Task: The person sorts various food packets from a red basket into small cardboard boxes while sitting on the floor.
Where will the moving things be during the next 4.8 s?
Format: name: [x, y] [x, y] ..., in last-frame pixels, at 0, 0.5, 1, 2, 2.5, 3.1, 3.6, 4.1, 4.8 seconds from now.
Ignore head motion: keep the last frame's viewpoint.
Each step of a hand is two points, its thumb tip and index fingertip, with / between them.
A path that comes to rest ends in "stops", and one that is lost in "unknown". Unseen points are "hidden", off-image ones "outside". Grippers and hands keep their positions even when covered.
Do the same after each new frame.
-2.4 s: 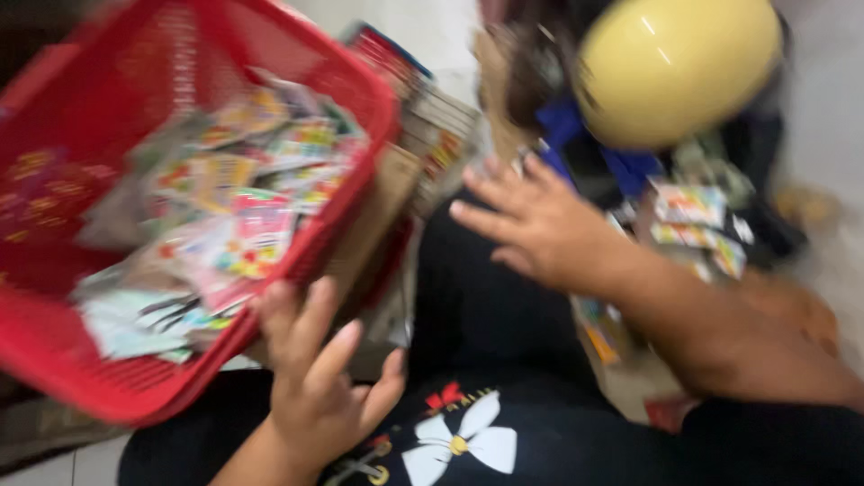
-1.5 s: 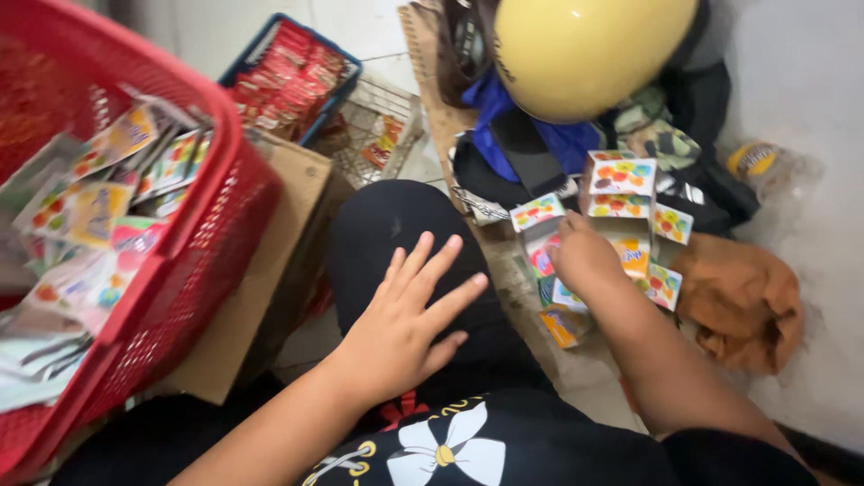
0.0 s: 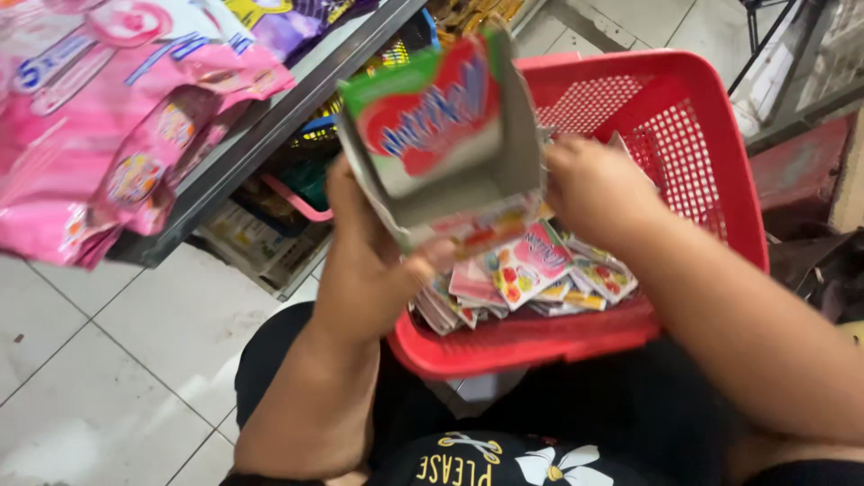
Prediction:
red plastic basket: [594, 223] [594, 223] [570, 217] [547, 297] [502, 311] stops
small Nutrijell cardboard box: [439, 149] [487, 191] [440, 188] [344, 242] [464, 268] [447, 284] [469, 316] [456, 334] [387, 265]
pink Nutrijell packet: [529, 265] [529, 265] [529, 265] [529, 265] [529, 265] [532, 296] [504, 285] [442, 329] [380, 263]
pink Nutrijell packet: [473, 281] [473, 281] [473, 281] [473, 281] [473, 281] [473, 281] hidden hidden [444, 343]
left hand: [443, 251]/[380, 146] [471, 277]/[424, 171] [431, 233]/[385, 180] [344, 299]/[298, 239] [457, 320]/[418, 261] [432, 339]/[406, 268] [455, 359]/[431, 288] [445, 346]/[447, 281] [374, 306]/[355, 244]
right hand: [543, 189]/[523, 155] [555, 261]/[567, 267] [632, 340]/[616, 280] [575, 420]/[558, 375] [547, 403]/[539, 359] [562, 276]/[563, 263] [557, 243]/[557, 226] [460, 306]/[453, 294] [474, 319]/[476, 300]

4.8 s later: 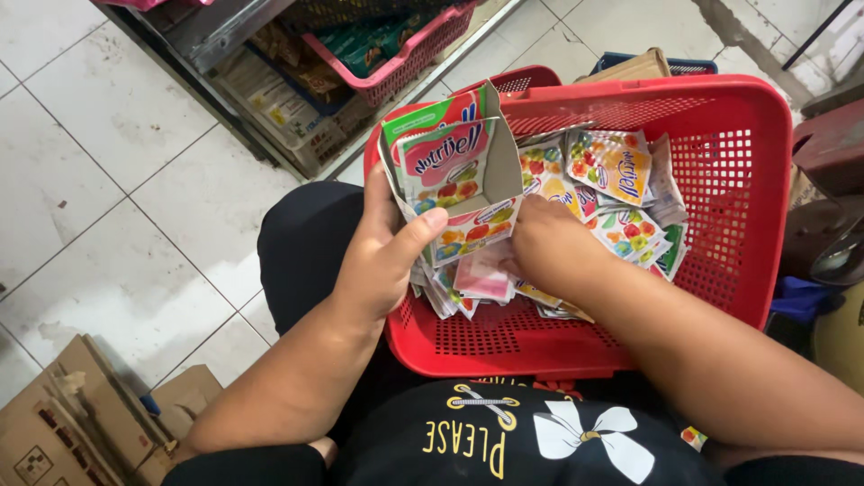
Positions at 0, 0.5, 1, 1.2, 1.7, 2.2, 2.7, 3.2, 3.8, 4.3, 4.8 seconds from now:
small Nutrijell cardboard box: [452, 175] [448, 187] [507, 228] [467, 195] [429, 162] [414, 164] [422, 174] [439, 211] [514, 256] [525, 291] [512, 270]
pink Nutrijell packet: [447, 170] [417, 178] [502, 218] [467, 183] [425, 162] [410, 165] [446, 199] [428, 206] [505, 240] [519, 293] hidden
pink Nutrijell packet: [486, 273] [578, 198] [691, 185] [698, 187] [476, 255] [476, 255] [476, 255] hidden hidden hidden hidden
pink Nutrijell packet: hidden hidden hidden hidden hidden hidden [558, 191] [546, 187] [655, 164] [543, 244] [517, 255]
yellow Nutrijell packet: [544, 182] [544, 182] [544, 182] [544, 182] [544, 182] [523, 204] [516, 277] stops
left hand: [437, 215]/[417, 151] [431, 231]/[411, 164] [490, 256]/[472, 193] [460, 234]/[434, 165] [425, 220]/[392, 145] [414, 218]/[378, 148] [423, 238]/[385, 165] [389, 208]/[416, 170] [479, 245]/[485, 213] [499, 276]/[520, 244] [478, 260]/[496, 221]
right hand: [516, 254]/[519, 235] [636, 207]/[627, 174] [718, 236]/[737, 232] [724, 215]/[737, 210] [576, 250]/[575, 200] [538, 281]/[509, 213] [603, 190]/[605, 148] [565, 249]/[571, 191] [713, 185]/[730, 182] [598, 239]/[607, 229] [566, 238]/[594, 214]

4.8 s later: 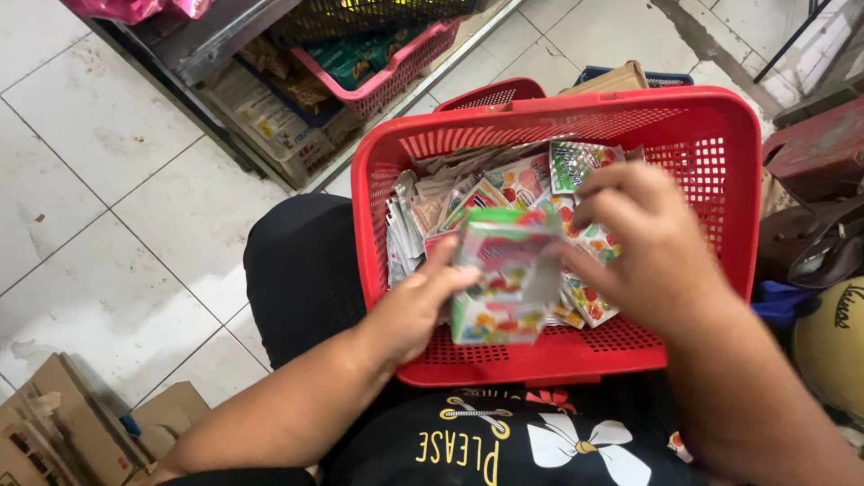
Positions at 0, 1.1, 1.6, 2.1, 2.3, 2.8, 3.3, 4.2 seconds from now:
small Nutrijell cardboard box: [502, 279] [441, 213] [458, 226] [509, 287] [506, 285] [517, 299] [484, 254] [475, 252]
pink Nutrijell packet: hidden hidden [611, 167] [530, 240] [526, 242] [526, 280] [483, 236] [473, 235]
pink Nutrijell packet: [506, 265] [436, 200] [452, 214] [501, 285] [500, 284] hidden hidden hidden
left hand: [469, 270]/[486, 232] [403, 231]/[410, 193] [427, 241]/[433, 201] [474, 275]/[489, 242] [471, 277]/[485, 238] [486, 293]/[505, 254] [446, 256]/[460, 222] [439, 257]/[448, 217]
right hand: [554, 248]/[580, 225] [506, 253]/[497, 229] [666, 159]/[675, 143] [594, 220]/[598, 204] [582, 227]/[584, 203] [545, 249]/[563, 229] [620, 271]/[611, 244] [598, 302]/[568, 271]

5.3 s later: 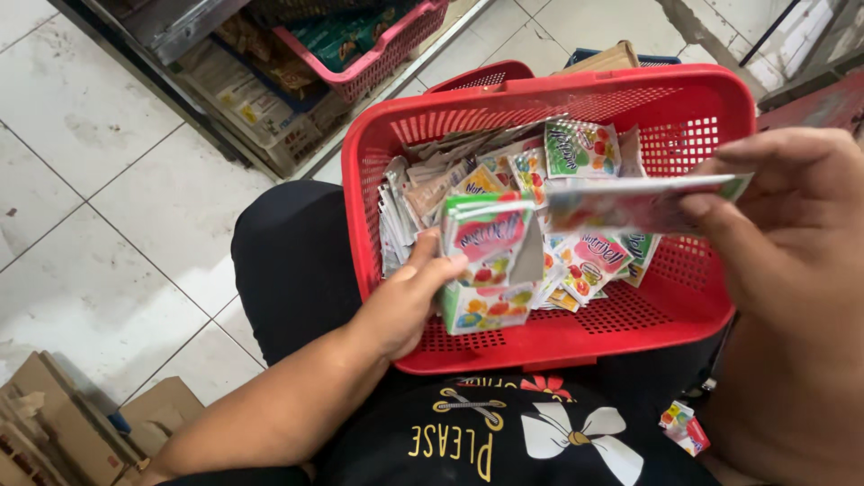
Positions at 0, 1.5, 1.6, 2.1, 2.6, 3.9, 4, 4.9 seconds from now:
small Nutrijell cardboard box: [490, 265] [511, 295] [517, 296] [543, 307] [513, 295] [526, 308] [527, 306] [515, 284]
pink Nutrijell packet: [641, 205] [519, 283] [523, 284] hidden hidden hidden hidden hidden
pink Nutrijell packet: [591, 265] [627, 228] [659, 193] [547, 297] [514, 283] hidden hidden hidden
pink Nutrijell packet: hidden hidden [689, 232] [689, 232] [689, 232] [575, 241] [582, 241] [525, 280]
left hand: [457, 259]/[458, 225] [480, 281]/[493, 255] [490, 278]/[502, 250] [518, 294]/[542, 256] [480, 284]/[495, 248] [496, 305]/[511, 253] [498, 314]/[515, 256] [479, 289]/[493, 242]
right hand: [683, 204]/[698, 167] [681, 228]/[685, 216] [722, 220]/[730, 204] [586, 291]/[588, 266] [612, 284]/[602, 276] [566, 292]/[594, 261] [572, 279]/[621, 223] [596, 266]/[593, 208]

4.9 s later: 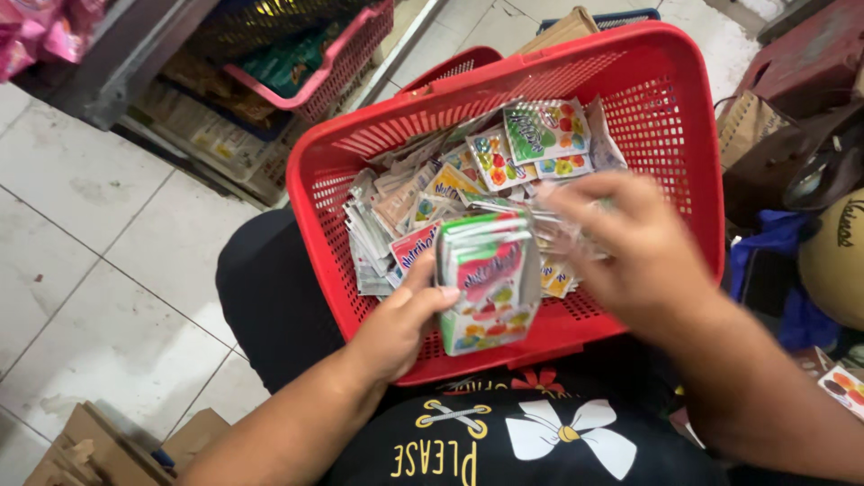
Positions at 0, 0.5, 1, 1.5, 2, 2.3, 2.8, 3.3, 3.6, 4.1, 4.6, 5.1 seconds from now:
small Nutrijell cardboard box: [489, 283] [439, 248] [393, 227] [394, 228] [414, 237] stops
pink Nutrijell packet: [490, 281] [442, 244] [396, 223] [398, 225] [417, 236] [419, 235] [418, 235] [421, 237] [418, 239] [418, 240] [408, 233] [412, 235]
green Nutrijell packet: hidden hidden [533, 175] [487, 209] [487, 209] [487, 209] [487, 209] [487, 209] [487, 209] [487, 209] hidden hidden
bunch of jelly packets: hidden hidden hidden hidden hidden [539, 277] [539, 277] [529, 275] [531, 274] [526, 265] [536, 207] [480, 211]
left hand: [451, 295]/[464, 244] [406, 269]/[410, 219] [357, 257]/[365, 204] [360, 256]/[369, 205] [380, 263]/[386, 210] [382, 262]/[389, 209] [382, 262]/[387, 209] [384, 263]/[391, 209] [385, 264]/[392, 212] [384, 261]/[392, 209] [363, 257]/[380, 206] [370, 258]/[385, 210]
right hand: [557, 257]/[541, 200] [601, 246]/[592, 219] [587, 225]/[574, 184] [593, 266]/[605, 266] [584, 285]/[575, 281] [587, 273]/[546, 237] [566, 296]/[531, 228] [560, 285]/[554, 267] [555, 282]/[557, 271] [551, 276]/[553, 271] [605, 192]/[598, 151] [542, 251]/[496, 203]

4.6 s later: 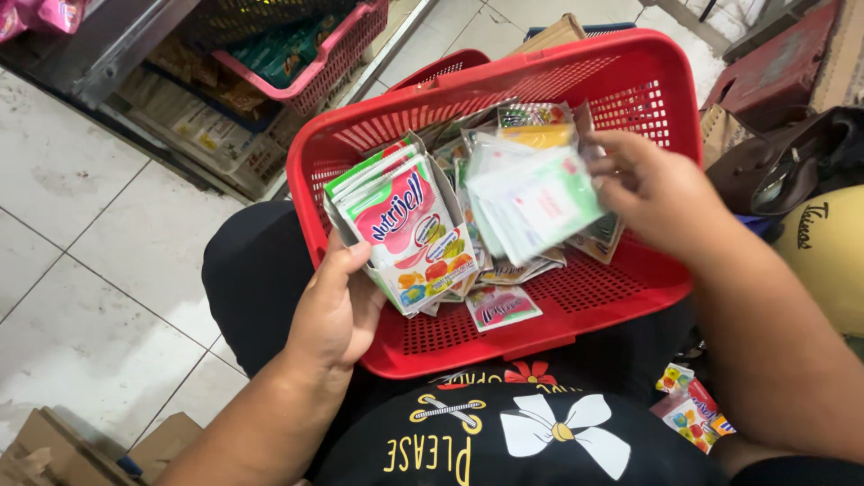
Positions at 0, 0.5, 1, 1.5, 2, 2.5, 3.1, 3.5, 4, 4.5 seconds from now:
small Nutrijell cardboard box: [405, 227] [410, 229] [443, 253] [490, 300] [484, 288] [349, 209] [344, 209] [343, 209] [346, 210] [425, 240]
pink Nutrijell packet: [408, 223] [412, 225] [445, 246] hidden hidden hidden hidden hidden hidden hidden
bunch of jelly packets: [533, 200] [480, 203] [480, 203] [480, 203] [480, 203] [480, 203] [480, 203] [480, 203] [480, 203] hidden
pink Nutrijell packet: hidden hidden [619, 196] [494, 273] [479, 281] [350, 209] [347, 209] [346, 211] [349, 213] [426, 234]
pink Nutrijell packet: hidden hidden hidden hidden hidden hidden [517, 224] [488, 253] [493, 263] [602, 111]
left hand: [361, 247]/[377, 197] [367, 248]/[382, 201] [409, 259]/[419, 220] [451, 299]/[470, 249] [463, 290]/[467, 242] [323, 237]/[323, 176] [317, 238]/[315, 176] [318, 236]/[318, 177] [324, 238]/[321, 179] [392, 244]/[398, 203]
right hand: [596, 188]/[590, 149] [534, 246]/[490, 198] [642, 188]/[652, 145] [508, 265]/[499, 220] [484, 289]/[462, 237] [491, 265]/[449, 208] [525, 250]/[520, 228] [516, 233]/[522, 211] [515, 246]/[496, 227] [596, 177]/[598, 142]

